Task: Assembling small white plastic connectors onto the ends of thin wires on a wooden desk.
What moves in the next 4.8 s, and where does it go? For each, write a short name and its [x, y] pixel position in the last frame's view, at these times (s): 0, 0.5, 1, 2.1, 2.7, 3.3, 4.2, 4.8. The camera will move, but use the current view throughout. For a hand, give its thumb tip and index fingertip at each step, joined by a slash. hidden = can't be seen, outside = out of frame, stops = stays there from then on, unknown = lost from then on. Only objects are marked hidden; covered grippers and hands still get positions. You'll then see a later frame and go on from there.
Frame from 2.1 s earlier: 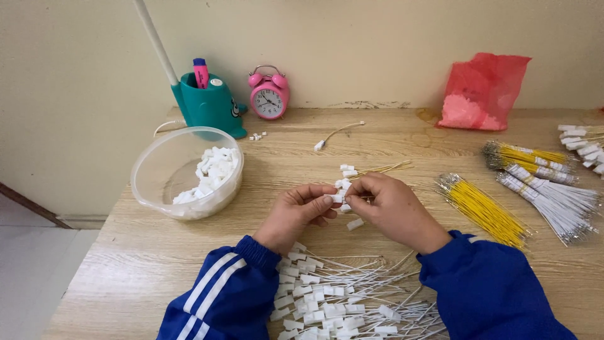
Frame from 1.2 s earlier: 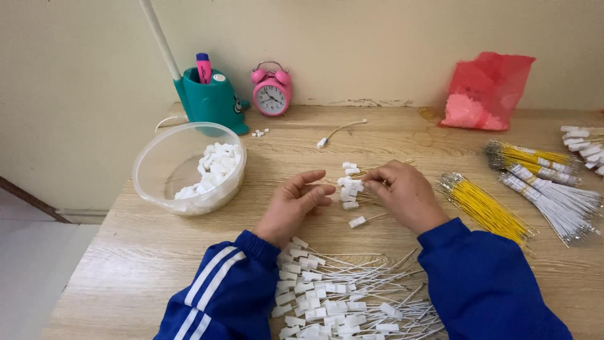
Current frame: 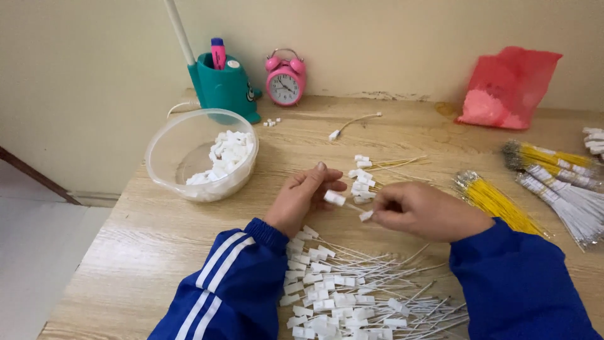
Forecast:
white connector with white wire: [337, 199] [343, 187] [341, 186] [343, 183] [344, 184] [347, 186] stops
thin yellow wire: hidden hidden hidden [381, 180] [373, 188] [368, 186] [366, 189] [363, 190]
left hand: [322, 164]/[341, 173] [339, 189]/[340, 182] [336, 186]/[337, 181] [338, 182]/[341, 173] [339, 183]/[340, 174] [339, 186]/[342, 178] stops
right hand: [375, 219]/[380, 220] [412, 181]/[409, 180] [495, 182]/[501, 187] [392, 182]/[378, 176] [365, 192]/[362, 190] [366, 191]/[367, 189] [369, 197]/[366, 195] [364, 188]/[368, 191]

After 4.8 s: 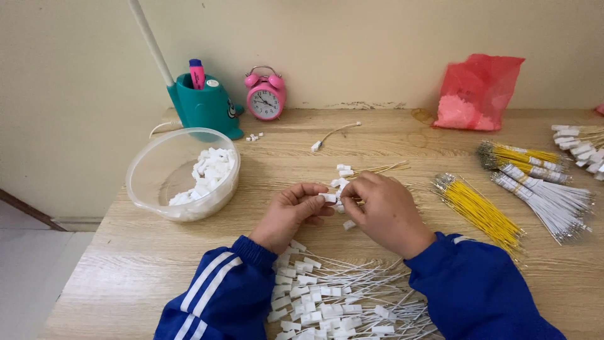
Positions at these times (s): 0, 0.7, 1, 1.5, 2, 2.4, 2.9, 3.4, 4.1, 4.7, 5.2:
white connector with white wire: hidden hidden hidden hidden hidden [330, 202] [332, 225] [328, 223] [317, 231] [314, 227] [319, 228]
left hand: [324, 198]/[327, 191] [324, 198]/[327, 192] [325, 199]/[328, 190] [310, 189]/[313, 177] [314, 192]/[317, 181] [305, 180]/[324, 179] [319, 193]/[327, 187] [314, 191]/[324, 178] [313, 191]/[320, 186] [312, 188]/[318, 184] [315, 192]/[318, 189]
right hand: [343, 197]/[348, 200] [342, 198]/[343, 199] [344, 195]/[344, 194] [342, 213]/[339, 207] [329, 262]/[338, 260] [356, 221]/[361, 221] [362, 211]/[364, 214] [363, 211]/[368, 215] [469, 164]/[476, 167] [473, 180]/[479, 190] [454, 145]/[452, 146]

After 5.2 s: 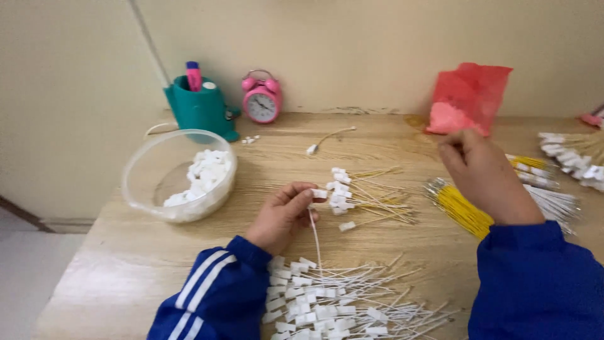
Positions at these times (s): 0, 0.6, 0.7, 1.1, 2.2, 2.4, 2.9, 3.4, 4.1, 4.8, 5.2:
white connector with white wire: [320, 194] [319, 192] [321, 193] [321, 194] [323, 196] [323, 196] [325, 197] [339, 185] hidden hidden hidden
white connector with white wire: [314, 229] [314, 230] [315, 230] [315, 231] [317, 234] [317, 234] [319, 235] [327, 226] [326, 222] [330, 211] [330, 210]
thin yellow wire: [442, 144] [346, 195] [345, 195] [344, 195] [340, 195] [338, 195] [336, 197] hidden hidden hidden hidden
right hand: [446, 149]/[444, 151] [348, 198]/[347, 198] [348, 196]/[346, 198] [347, 196]/[347, 201] [345, 197]/[345, 202] [343, 197]/[344, 201] [340, 197]/[339, 200] [357, 182]/[356, 180] [460, 186]/[463, 190] stops

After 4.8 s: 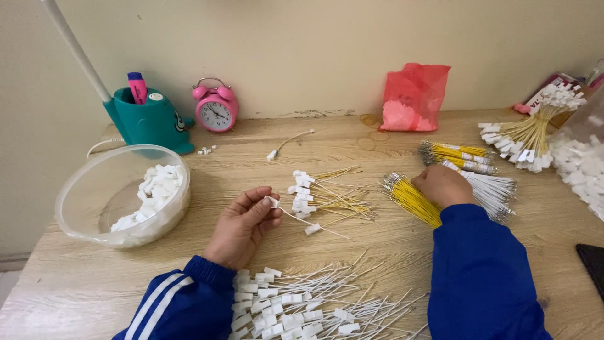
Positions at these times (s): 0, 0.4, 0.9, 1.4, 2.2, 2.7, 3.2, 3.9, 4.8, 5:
white connector with white wire: [293, 216] [293, 216] [293, 216] [293, 217] [297, 212] [292, 210] [285, 206] stops
thin yellow wire: hidden hidden hidden [420, 166] [314, 191] [305, 198] [303, 203] [299, 203] stops
left hand: [268, 200]/[270, 190] [269, 201]/[271, 191] [270, 202]/[272, 191] [271, 202]/[273, 191] [275, 203]/[274, 192] [274, 202]/[274, 192] [278, 205]/[279, 194] [278, 206]/[280, 196] stops
right hand: [415, 177]/[422, 185] [416, 178]/[421, 183] [421, 177]/[425, 188] [423, 167]/[425, 177] [318, 192]/[312, 189] [307, 197]/[304, 196] [304, 205]/[302, 207] [301, 204]/[304, 209] [299, 207]/[301, 210] [299, 208]/[301, 210]

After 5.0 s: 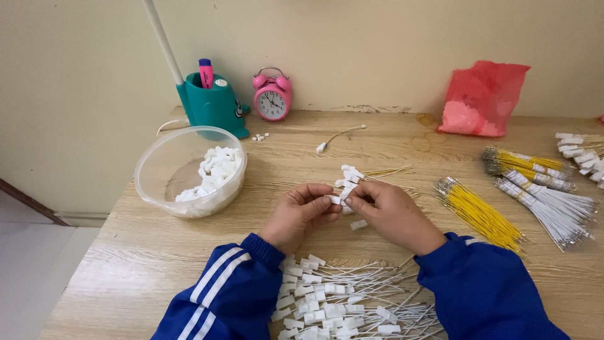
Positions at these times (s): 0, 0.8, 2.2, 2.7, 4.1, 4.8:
left hand: [330, 200]/[332, 191] [328, 198]/[330, 189] [326, 198]/[329, 190] [328, 199]/[330, 191] [331, 202]/[334, 195] [320, 194]/[321, 181]
right hand: [349, 201]/[350, 204] [352, 202]/[354, 205] [353, 198]/[358, 204] [350, 197]/[354, 205] [350, 199]/[352, 204] [328, 263]/[331, 257]

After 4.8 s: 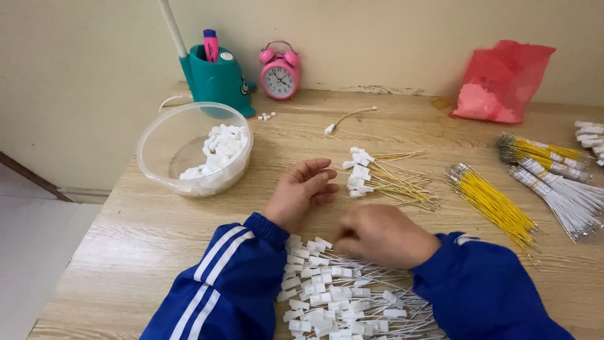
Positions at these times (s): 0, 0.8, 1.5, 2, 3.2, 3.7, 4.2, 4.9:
white connector with white wire: hidden [346, 181] [317, 163] [327, 167] [333, 172] [336, 174] [337, 175] [340, 178]
left hand: [328, 176]/[329, 163] [341, 180]/[347, 170] [307, 160]/[313, 152] [317, 166]/[323, 157] [328, 171]/[332, 162] [330, 172]/[335, 164] [332, 175]/[336, 166] [334, 177]/[339, 168]
right hand: [334, 246]/[337, 240] [357, 203]/[365, 199] [429, 175]/[421, 170] [489, 172]/[493, 180] [364, 178]/[361, 175] [362, 178]/[360, 175] [360, 179]/[359, 176] [360, 178]/[358, 179]

